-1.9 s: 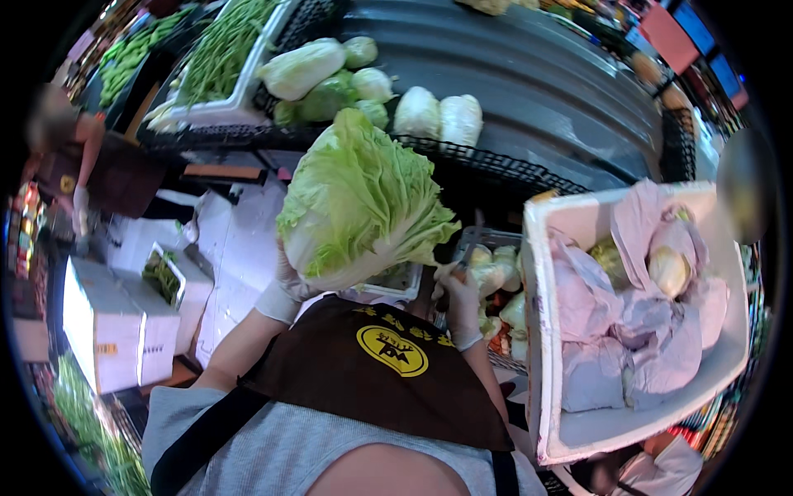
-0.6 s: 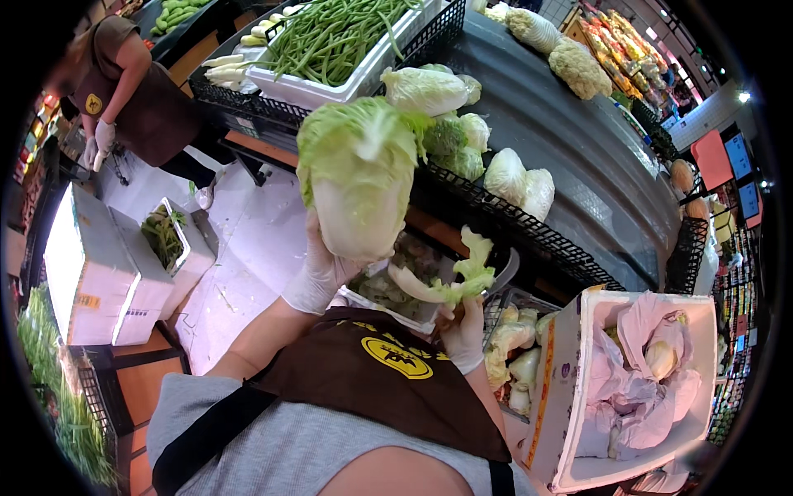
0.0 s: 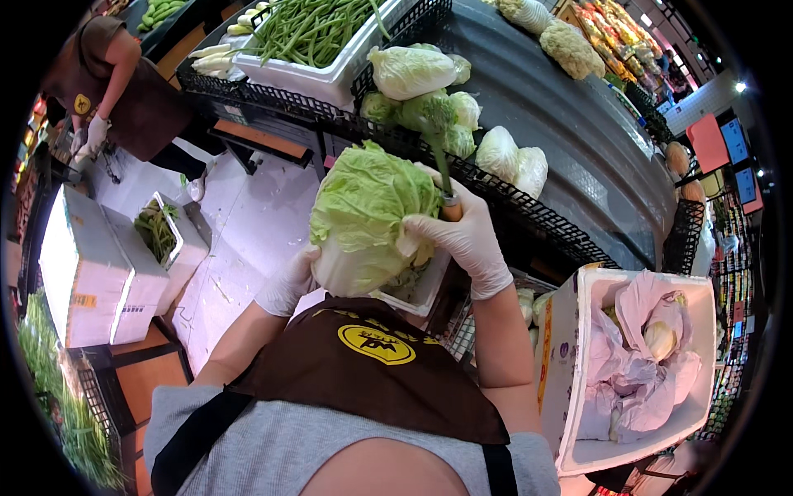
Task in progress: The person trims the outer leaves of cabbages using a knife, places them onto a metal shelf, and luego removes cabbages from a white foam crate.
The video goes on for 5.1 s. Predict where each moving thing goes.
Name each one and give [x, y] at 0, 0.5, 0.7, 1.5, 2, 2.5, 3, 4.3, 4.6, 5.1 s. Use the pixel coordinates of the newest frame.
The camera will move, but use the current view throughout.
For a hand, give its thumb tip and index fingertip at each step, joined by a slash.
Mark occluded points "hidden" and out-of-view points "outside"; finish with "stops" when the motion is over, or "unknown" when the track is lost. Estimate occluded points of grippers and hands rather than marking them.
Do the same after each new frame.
large leafy green napa cabbage: [372, 221] [344, 229] [343, 216] [448, 252] [352, 252] [303, 282] hidden hidden hidden [410, 246]
curved knife: [445, 184] [560, 206] [493, 227] [480, 230] [472, 232] [437, 244] hidden hidden hidden hidden
small roll of clear wrap: hidden [472, 230] [472, 230] [472, 230] [472, 230] [472, 230] [471, 232] [427, 263] [450, 251] [443, 246]
broad green cabbage leaf: [416, 223] [506, 192] [424, 240] hidden hidden hidden hidden hidden hidden hidden
left hand: [314, 244]/[341, 226] [295, 224]/[338, 212] [287, 223]/[332, 206] [349, 214]/[379, 187] [321, 216]/[357, 214] [270, 249]/[300, 248] unknown
right hand: [407, 225]/[419, 172] [512, 213]/[517, 202] [465, 241]/[481, 226] [496, 253]/[462, 224] [445, 249]/[441, 227] [434, 252]/[442, 248] [465, 247]/[467, 238] [426, 273]/[421, 224] [447, 248]/[450, 244] [438, 213]/[427, 205]

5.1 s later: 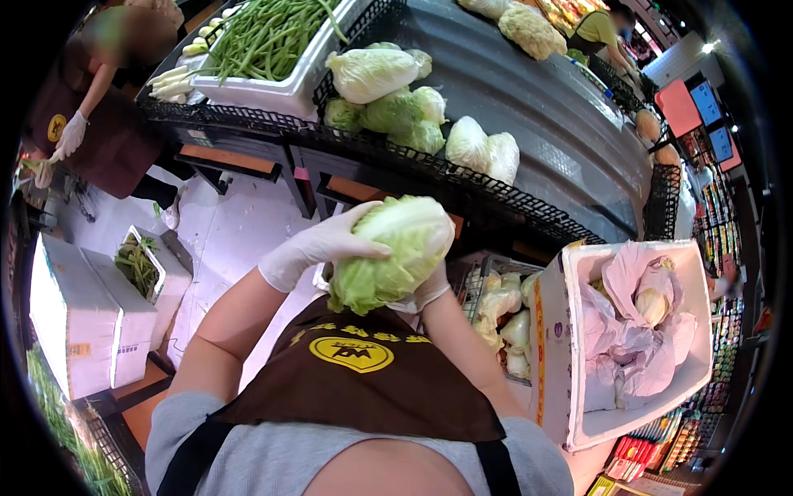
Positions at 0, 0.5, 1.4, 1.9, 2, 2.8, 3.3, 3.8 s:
large leafy green napa cabbage: [392, 252] [409, 302] [411, 56] [361, 63] [373, 64] [402, 184] [375, 234] [403, 311]
small roll of clear wrap: [424, 250] [416, 246] [415, 119] [435, 152] [438, 156] [451, 180] [408, 276] hidden
left hand: [387, 254]/[384, 205] [390, 281]/[399, 260] [416, 142]/[342, 73] [332, 144]/[334, 82] [344, 139]/[348, 86] [359, 168]/[399, 156] [347, 205]/[382, 204] [375, 277]/[401, 276]
right hand: [416, 215]/[403, 209] [421, 256]/[410, 249] [387, 137]/outside [349, 134]/[335, 10] [352, 146]/[352, 36] [439, 201]/[438, 142] [430, 309]/[417, 216] [423, 264]/[420, 269]

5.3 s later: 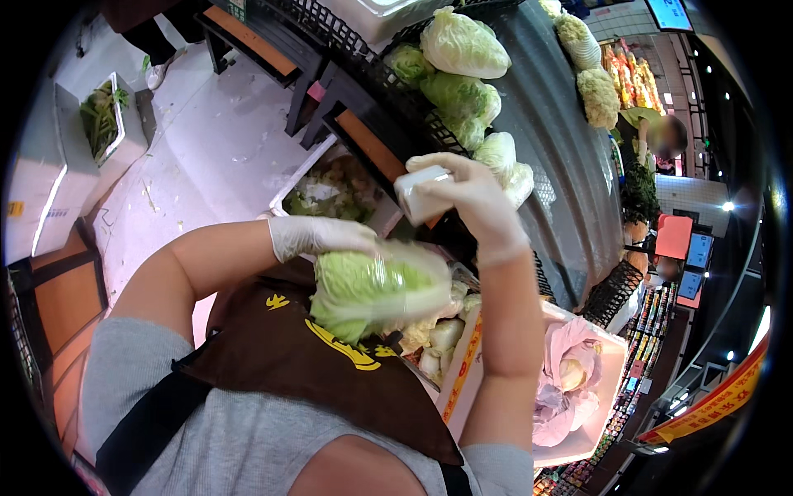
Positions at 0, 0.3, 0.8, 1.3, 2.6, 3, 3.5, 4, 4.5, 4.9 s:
large leafy green napa cabbage: [379, 291] [381, 233] [391, 227] [413, 288] [357, 253] [331, 261] [343, 176] [580, 173] [530, 204] [536, 216]
small roll of clear wrap: [423, 195] [445, 337] [431, 297] hidden [421, 261] [372, 263] [347, 291] [371, 287] [405, 293] [431, 297]
left hand: [379, 261]/[376, 254] [363, 190]/[380, 201] [382, 189]/[395, 204] [408, 259]/[410, 196] [361, 199]/[395, 217] [332, 183]/[369, 204] [335, 107]/[367, 139] [555, 184]/[608, 185] [509, 209]/[514, 228] [510, 210]/[540, 228]
right hand: [423, 183]/[414, 170] [443, 326]/[434, 295] [424, 303]/[431, 243] [394, 271]/[395, 241] [409, 258]/[415, 237] [350, 250]/[360, 246] [350, 277]/[356, 272] [376, 277]/[382, 267] [390, 308]/[389, 296] [410, 310]/[408, 301]

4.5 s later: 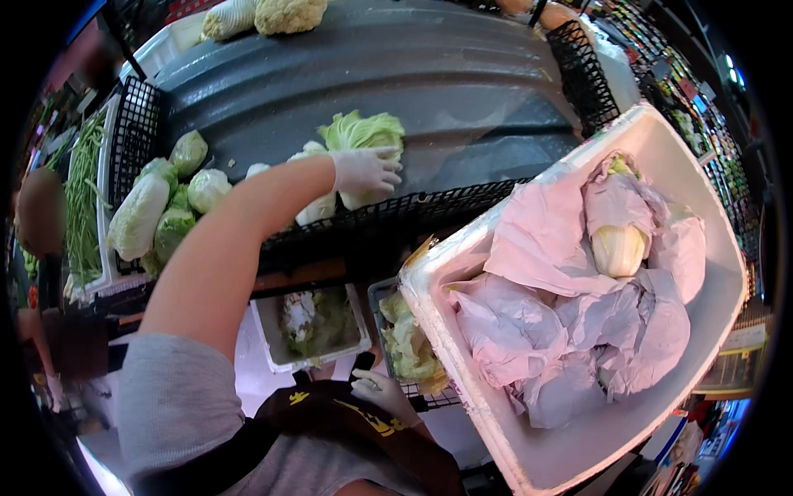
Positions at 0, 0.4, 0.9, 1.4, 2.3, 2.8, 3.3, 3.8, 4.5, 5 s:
small pale napa cabbage: [258, 172] [258, 172] [258, 172] [258, 172] [266, 195] [203, 293] [150, 301] [184, 320] [268, 405] [252, 400]
small roll of clear wrap: [322, 382] [339, 369] [364, 348] [318, 337] [388, 373] [251, 361] [172, 357] [193, 363] [208, 322] [236, 318]
left hand: [360, 184]/[388, 188] [350, 191]/[399, 157] [368, 181]/[377, 147] [308, 328]/[317, 318] [265, 176]/[260, 185] [172, 321]/[211, 272] [168, 362]/[150, 283] [177, 340]/[186, 304] [254, 406]/[271, 370] [234, 395]/[255, 370]
right hand: [356, 385]/[355, 371] [375, 370]/[375, 360] [382, 331]/[363, 317] [317, 351]/[321, 293] [387, 358]/[383, 352] [244, 351]/[241, 344] [150, 343]/[163, 334] [212, 383]/[168, 331] [208, 347]/[211, 326] [236, 335]/[236, 315]

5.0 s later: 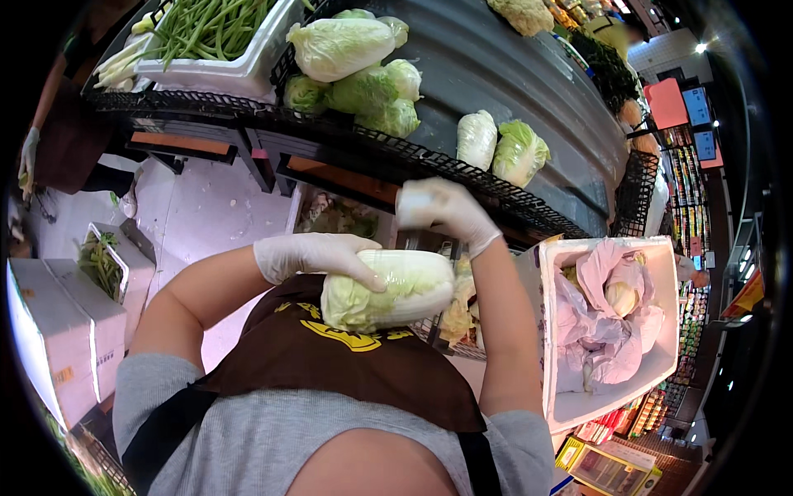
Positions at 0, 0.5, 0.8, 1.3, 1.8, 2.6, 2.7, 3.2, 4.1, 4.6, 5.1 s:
small pale napa cabbage: [388, 290] [400, 295] [396, 213] [398, 257] [351, 262] [420, 222] [447, 156] [493, 82] [494, 90] stops
long pale napa cabbage: [342, 47] [342, 47] [342, 47] [342, 47] [342, 47] [342, 47] [342, 47] [342, 47] [350, 44] [344, 48] [354, 19]
small roll of clear wrap: [416, 207] [418, 213] [420, 261] [425, 283] [432, 307] [393, 297] [401, 308] [421, 320] [451, 307] [413, 295] [420, 304]
left hand: [375, 279]/[383, 262] [392, 285]/[399, 264] [379, 216]/[388, 196] [368, 252]/[382, 215] [338, 222]/[376, 244] [420, 194]/[433, 187] [457, 153]/[455, 120] [470, 116]/[491, 109] [356, 52]/outside [331, 75]/[327, 20] [333, 54]/outside
right hand: [417, 222]/[405, 204] [413, 226]/[398, 202] [412, 265]/[418, 225] [403, 287]/[400, 263] [426, 314]/[413, 268] [383, 294]/[392, 286] [389, 303]/[400, 287] [417, 313]/[416, 301] [442, 303]/[443, 290] [411, 289]/[411, 273] [433, 292]/[427, 278]

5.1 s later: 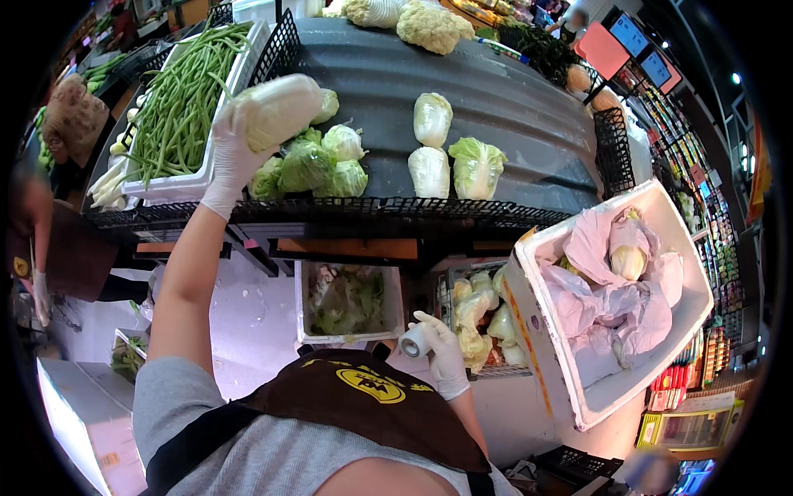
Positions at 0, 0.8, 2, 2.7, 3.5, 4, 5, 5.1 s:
long pale napa cabbage: [271, 112] [288, 276] [313, 195] [338, 263] [328, 262] [342, 282] [362, 304] [352, 304]
small roll of clear wrap: [416, 340] [387, 266] hidden [369, 293] [411, 319] [401, 313] hidden hidden
left hand: [270, 144]/[245, 99] [262, 263]/[312, 239] [307, 244]/[305, 182] [315, 274]/[337, 247] [322, 275]/[327, 254] [335, 303]/[338, 268] [343, 290]/[360, 278] [342, 298]/[360, 284]
right hand: [424, 326]/[417, 314] [387, 289]/[388, 227] [325, 247]/[335, 236] [379, 302]/[330, 255] [405, 314]/[391, 297] [401, 303]/[388, 291] [386, 312]/[380, 298] [380, 310]/[371, 296]

